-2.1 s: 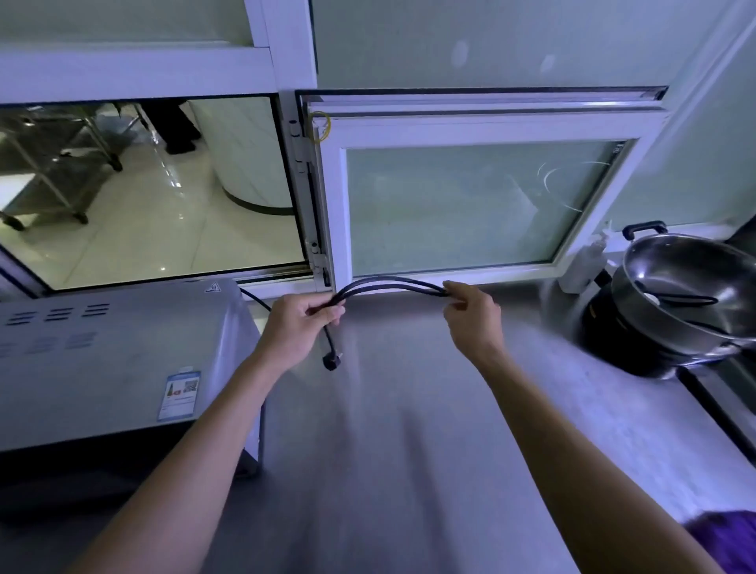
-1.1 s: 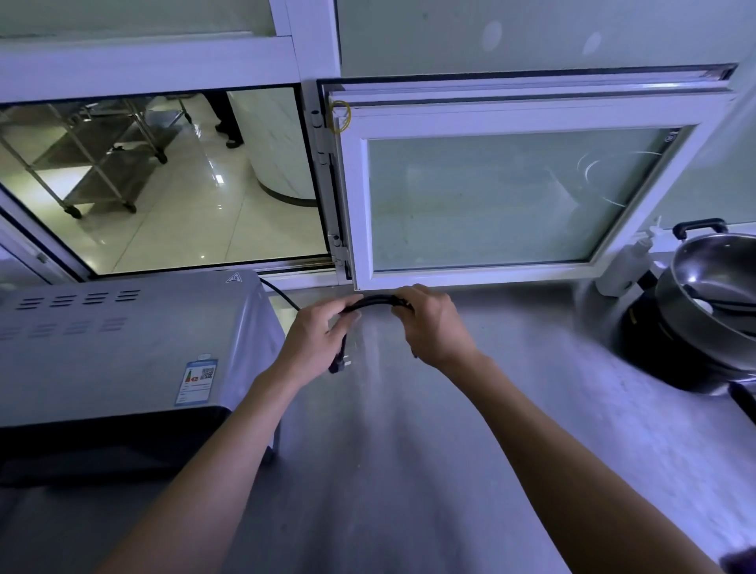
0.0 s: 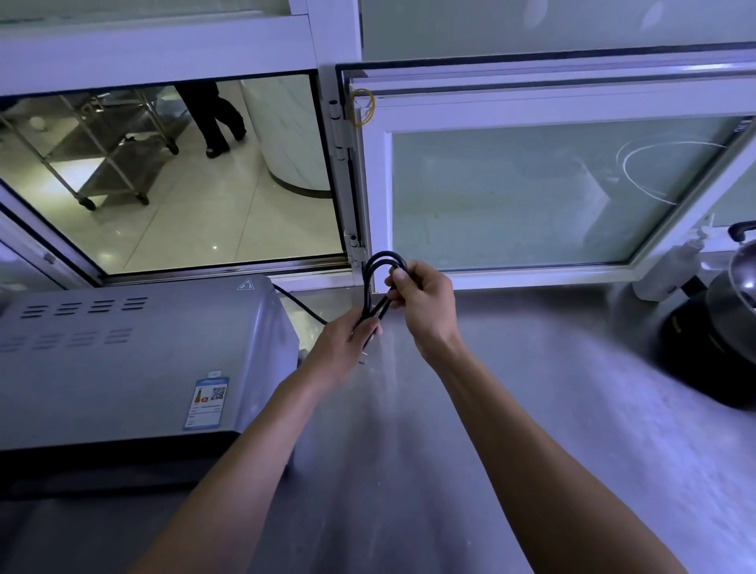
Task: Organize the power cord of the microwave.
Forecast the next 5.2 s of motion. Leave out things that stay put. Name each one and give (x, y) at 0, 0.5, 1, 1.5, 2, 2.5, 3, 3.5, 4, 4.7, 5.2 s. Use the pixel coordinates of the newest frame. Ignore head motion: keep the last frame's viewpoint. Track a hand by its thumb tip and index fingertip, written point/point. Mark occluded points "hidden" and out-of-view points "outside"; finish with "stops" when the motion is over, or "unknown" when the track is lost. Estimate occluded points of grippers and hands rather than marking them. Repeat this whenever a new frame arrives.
black power cord: (376, 296) (376, 299) (344, 277) (315, 215) (316, 180) (303, 201) (331, 289) (333, 299) (335, 304) (345, 316) (333, 314)
yellow rubber band: (363, 107) (363, 107) (363, 107) (363, 107) (366, 108) (349, 139) (379, 271) (379, 286) (369, 294) (349, 294) (333, 295)
left hand: (371, 316)/(379, 329) (366, 323)/(369, 338) (337, 302)/(340, 319) (313, 231)/(313, 254) (315, 195)/(317, 220) (306, 214)/(308, 237) (328, 306)/(330, 325) (329, 313)/(331, 332) (329, 320)/(330, 339) (331, 337)/(325, 354) (328, 329)/(324, 346)
right hand: (398, 275)/(389, 283) (401, 280)/(394, 264) (374, 250)/(370, 241) (358, 130)/(362, 123) (376, 96)/(374, 115) (357, 128)/(353, 146) (390, 264)/(383, 271) (396, 279)/(390, 280) (372, 301)/(372, 269) (341, 312)/(348, 273) (325, 315)/(335, 289)

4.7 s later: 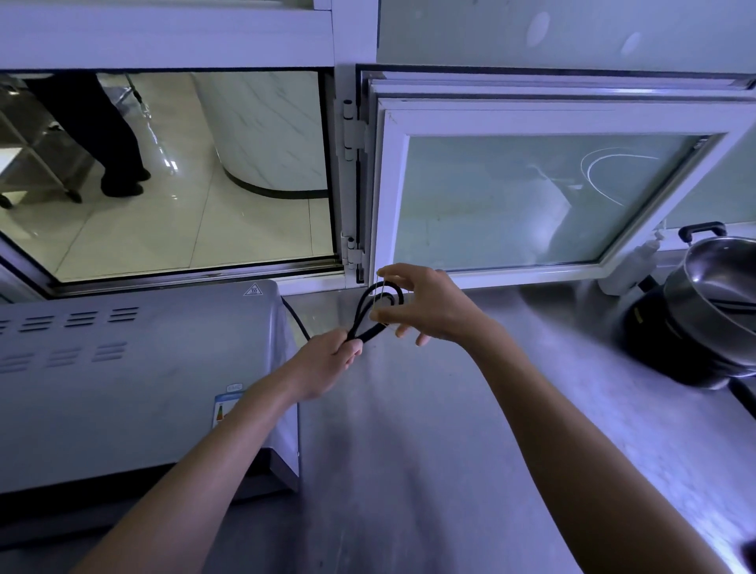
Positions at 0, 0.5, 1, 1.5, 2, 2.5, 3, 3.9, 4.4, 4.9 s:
black power cord: (369, 320) (363, 317) (362, 319) (358, 302) (352, 302) (338, 299) (339, 299) (368, 337) (378, 341) (375, 348)
yellow rubber band: (380, 297) (367, 299) (366, 306) (348, 317) (345, 325) (357, 338) (363, 327) (386, 355) (376, 343) (381, 346)
left hand: (357, 341)/(349, 359) (355, 333)/(351, 351) (352, 333)/(354, 348) (353, 319)/(357, 337) (343, 317)/(341, 341) (334, 317)/(338, 337) (337, 318)/(344, 336) (348, 344)/(346, 349) (364, 340)/(359, 345) (367, 345)/(360, 349)
right hand: (376, 315)/(375, 276) (362, 319)/(366, 292) (361, 312)/(366, 304) (349, 321)/(351, 319) (362, 354)/(352, 338) (364, 357)/(362, 364) (410, 314)/(380, 312) (415, 305)/(388, 326) (393, 314)/(389, 340) (394, 337)/(389, 351)

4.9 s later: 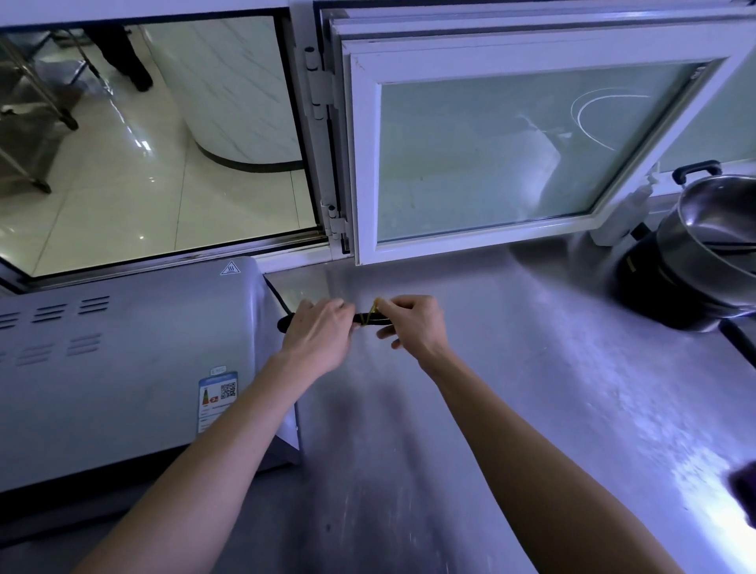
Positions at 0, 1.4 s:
right hand: (381, 306)/(377, 321) (383, 324)/(388, 302)

